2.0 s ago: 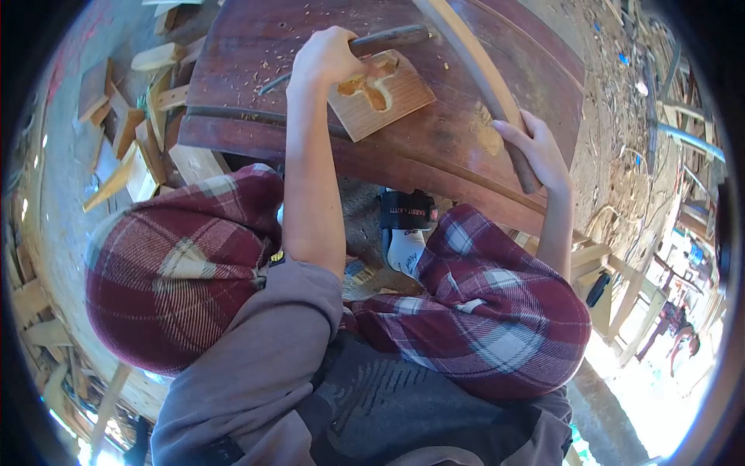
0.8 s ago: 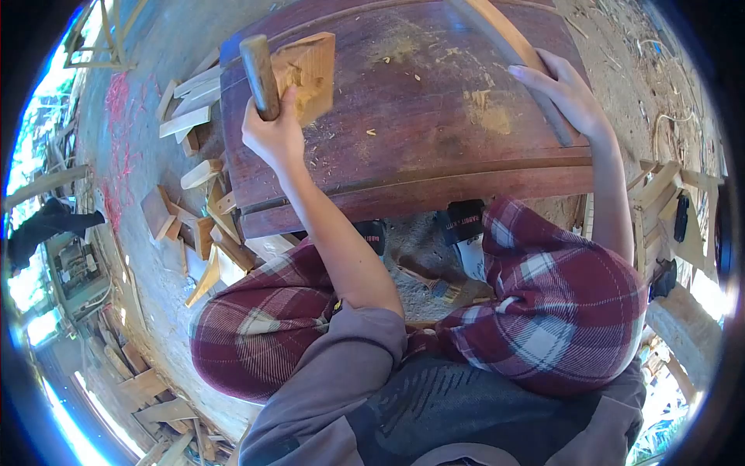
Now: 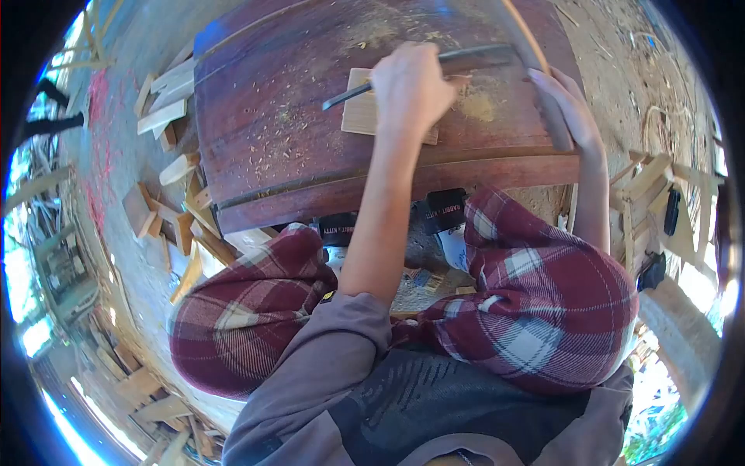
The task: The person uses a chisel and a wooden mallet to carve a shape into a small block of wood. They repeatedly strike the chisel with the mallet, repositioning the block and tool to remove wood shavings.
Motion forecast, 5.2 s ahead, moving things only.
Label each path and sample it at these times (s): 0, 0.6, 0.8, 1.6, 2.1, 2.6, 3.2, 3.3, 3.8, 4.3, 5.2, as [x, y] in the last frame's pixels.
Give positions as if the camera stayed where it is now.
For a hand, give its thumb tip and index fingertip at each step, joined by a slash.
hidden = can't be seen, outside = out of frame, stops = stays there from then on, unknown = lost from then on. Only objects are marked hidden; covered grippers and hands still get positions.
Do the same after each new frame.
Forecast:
dark-handled chisel: [419, 65] [497, 74] [488, 80] [460, 63] [455, 51] [462, 47] [460, 37] [464, 42] [460, 36] [454, 30] [431, 32]
long wooden stick mallet: [531, 58] [596, 32] [595, 42] [651, 77] [562, 8] [658, 64] [602, 10] [644, 36] [575, 7] outside [607, 14]
left hand: [455, 79]/[435, 57] [512, 59]/[498, 66] [503, 59]/[487, 70] [462, 39]/[453, 56] [458, 30]/[452, 47] [471, 35]/[455, 39] [475, 33]/[457, 32] [481, 35]/[462, 33] [473, 27]/[454, 26] [470, 23]/[450, 23] [442, 26]/[425, 30]
right hand: [534, 71]/[526, 81] [623, 103]/[578, 82] [619, 105]/[577, 83] [631, 160]/[608, 93] [588, 138]/[597, 108] [632, 140]/[619, 95] [612, 93]/[609, 83] [630, 94]/[618, 73] [604, 80]/[603, 64] [613, 61]/[609, 60] [629, 97]/[612, 85]

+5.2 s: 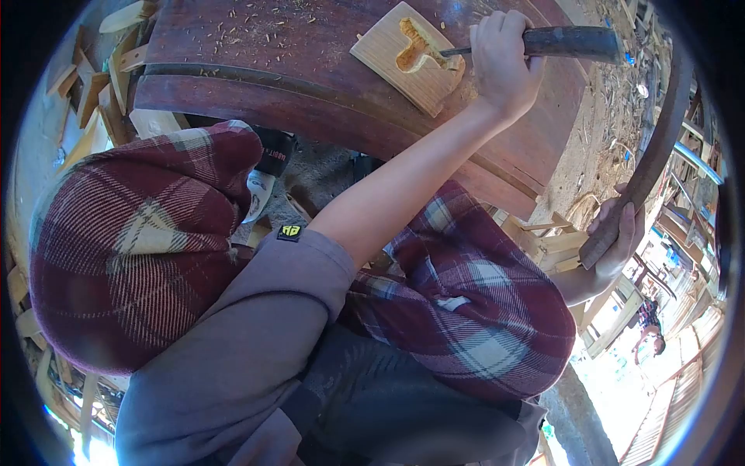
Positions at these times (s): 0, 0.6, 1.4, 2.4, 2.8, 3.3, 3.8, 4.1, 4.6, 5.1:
dark-handled chisel: [530, 42] [528, 42] [520, 29] [528, 47] [530, 47] [522, 37] [530, 47] [531, 49] [526, 57] [536, 85]
long wooden stick mallet: [658, 155] [682, 208] [617, 99] [634, 126] [628, 124] [627, 119] [680, 175] [680, 165] [622, 121] [634, 141]
left hand: [540, 47]/[530, 38] [541, 44]/[531, 34] [534, 19]/[525, 12] [541, 45]/[538, 35] [520, 38]/[526, 31] [531, 44]/[519, 38] [538, 46]/[530, 40] [541, 50]/[533, 43] [541, 67]/[538, 60] [549, 93]/[543, 86]
right hand: [632, 205]/[618, 184] [650, 224]/[642, 195] [611, 123]/[609, 120] [615, 168]/[606, 148] [609, 173]/[601, 153] [592, 195]/[597, 176] [620, 196]/[620, 174] [642, 200]/[634, 174] [607, 166]/[593, 157] [609, 194]/[598, 179]

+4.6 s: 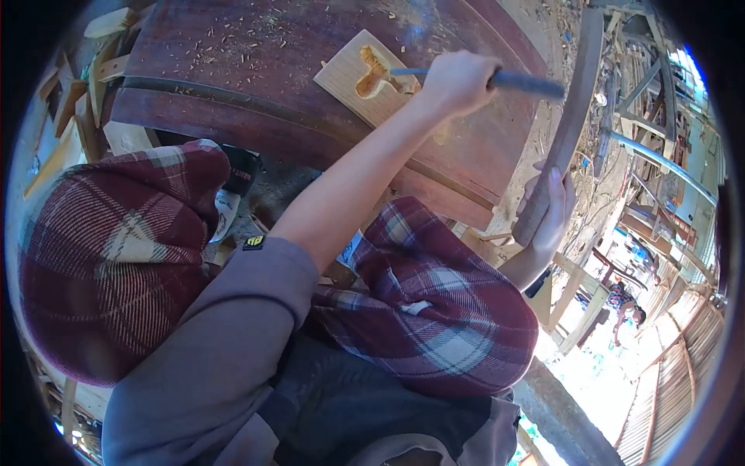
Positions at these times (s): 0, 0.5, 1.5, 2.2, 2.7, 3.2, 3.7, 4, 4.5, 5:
dark-handled chisel: [480, 77] [488, 103] [483, 69] [488, 79] [493, 78] [495, 75] [489, 76] [496, 60] [495, 69] [487, 54]
long wooden stick mallet: [572, 128] [584, 146] [602, 155] [606, 157] [588, 132] [615, 191] [619, 199] [599, 179] stops
left hand: [494, 85]/[492, 79] [501, 108]/[495, 103] [500, 73]/[488, 66] [500, 88]/[491, 78] [506, 84]/[497, 74] [507, 82]/[502, 74] [503, 81]/[499, 76] [511, 65]/[506, 57] [505, 73]/[498, 68] [499, 58]/[489, 57]
right hand: [557, 171]/[544, 165] [561, 196]/[550, 184] [561, 218]/[553, 191] [564, 221]/[553, 192] [554, 199]/[553, 184] [588, 208]/[579, 188] [595, 219]/[581, 195] [577, 210]/[563, 186] stops

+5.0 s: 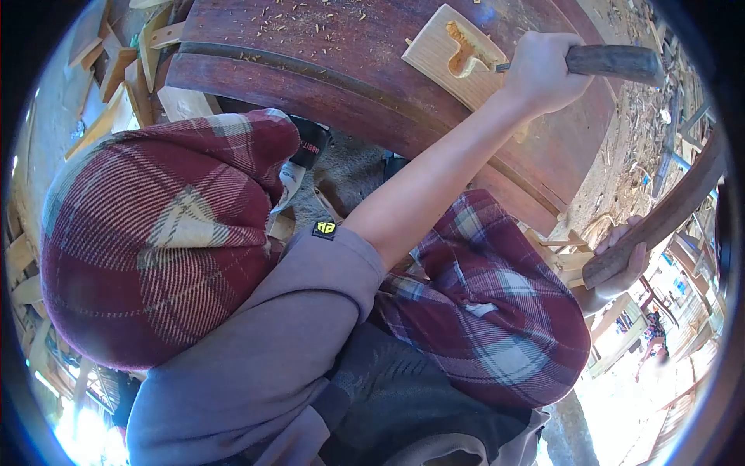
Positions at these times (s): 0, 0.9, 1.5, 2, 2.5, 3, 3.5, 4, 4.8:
dark-handled chisel: [579, 59] [582, 72] [582, 73] [577, 69] [579, 84] [579, 84] [558, 114] [574, 105] [577, 94]
long wooden stick mallet: [669, 212] [665, 214] [665, 214] [666, 217] [668, 228] [648, 205] [648, 196] [655, 206] [653, 247]
left hand: [590, 66]/[580, 62] [592, 81]/[587, 71] [592, 80]/[585, 69] [590, 78]/[581, 67] [588, 94]/[583, 85] [589, 90]/[581, 84] [568, 125]/[563, 118] [580, 114]/[579, 105] [586, 98]/[584, 88]
right hand: [642, 245]/[632, 215] [636, 250]/[627, 219] [635, 247]/[625, 219] [636, 253]/[627, 223] [641, 256]/[635, 226] [623, 229]/[620, 214] [618, 232]/[604, 210] [624, 244]/[612, 217] [626, 259]/[618, 231]

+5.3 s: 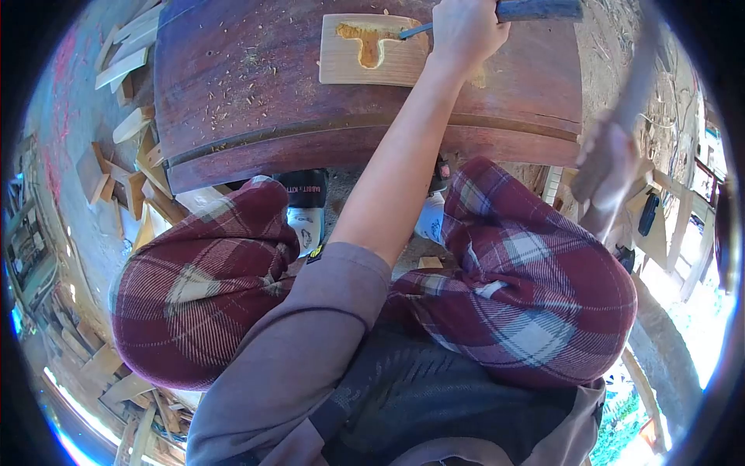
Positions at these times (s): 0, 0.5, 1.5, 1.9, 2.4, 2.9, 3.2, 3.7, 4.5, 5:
dark-handled chisel: [491, 13] [487, 13] outside outside outside outside outside [453, 5] [438, 13] [436, 12]
long wooden stick mallet: [630, 99] [587, 81] [553, 106] [486, 150] [529, 136] [554, 118] [624, 80] [565, 53] [558, 50] [561, 62]
small carved wooden block: [372, 49] [372, 49] [372, 49] [374, 50] [392, 33] [348, 38] stops
left hand: [506, 12]/[498, 4] [502, 17]/[497, 8] outside outside outside outside outside [479, 13]/[470, 2] [465, 22]/[452, 12] [463, 15]/[449, 7]
right hand: [607, 124]/[593, 118] [581, 111]/[563, 106] [589, 197]/[563, 175] [541, 196]/[517, 182] [573, 196]/[552, 172] [592, 192]/[574, 165] [608, 133]/[595, 111] [569, 106]/[561, 98] [552, 100]/[538, 100] [563, 96]/[545, 93]

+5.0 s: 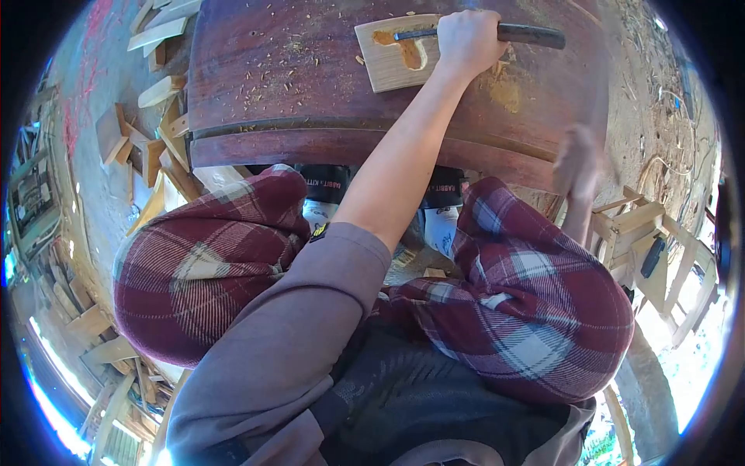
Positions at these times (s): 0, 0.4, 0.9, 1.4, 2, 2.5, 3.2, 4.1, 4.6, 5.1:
dark-handled chisel: [481, 31] [470, 26] [466, 26] [468, 23] [453, 15] [453, 15] [447, 16] [432, 16] [424, 17] [427, 20]
long wooden stick mallet: [591, 99] [563, 72] [604, 88] [621, 100] [629, 89] [637, 89] [611, 71] [603, 62] [538, 44] [582, 52]
left hand: [505, 39]/[494, 29] [496, 33]/[483, 26] [488, 24]/[476, 20] [512, 30]/[486, 18] [497, 22]/outside [496, 19]/[471, 4] [485, 8]/outside [470, 2]/outside outside [465, 2]/outside
right hand: [588, 132]/[572, 126] [562, 117]/[553, 119] [592, 108]/[576, 108] [617, 124]/[598, 121] [623, 131]/[602, 123] [626, 123]/[602, 112] [597, 96]/[577, 89] [593, 84]/[570, 89] [552, 75]/[550, 85] [577, 86]/[558, 90]

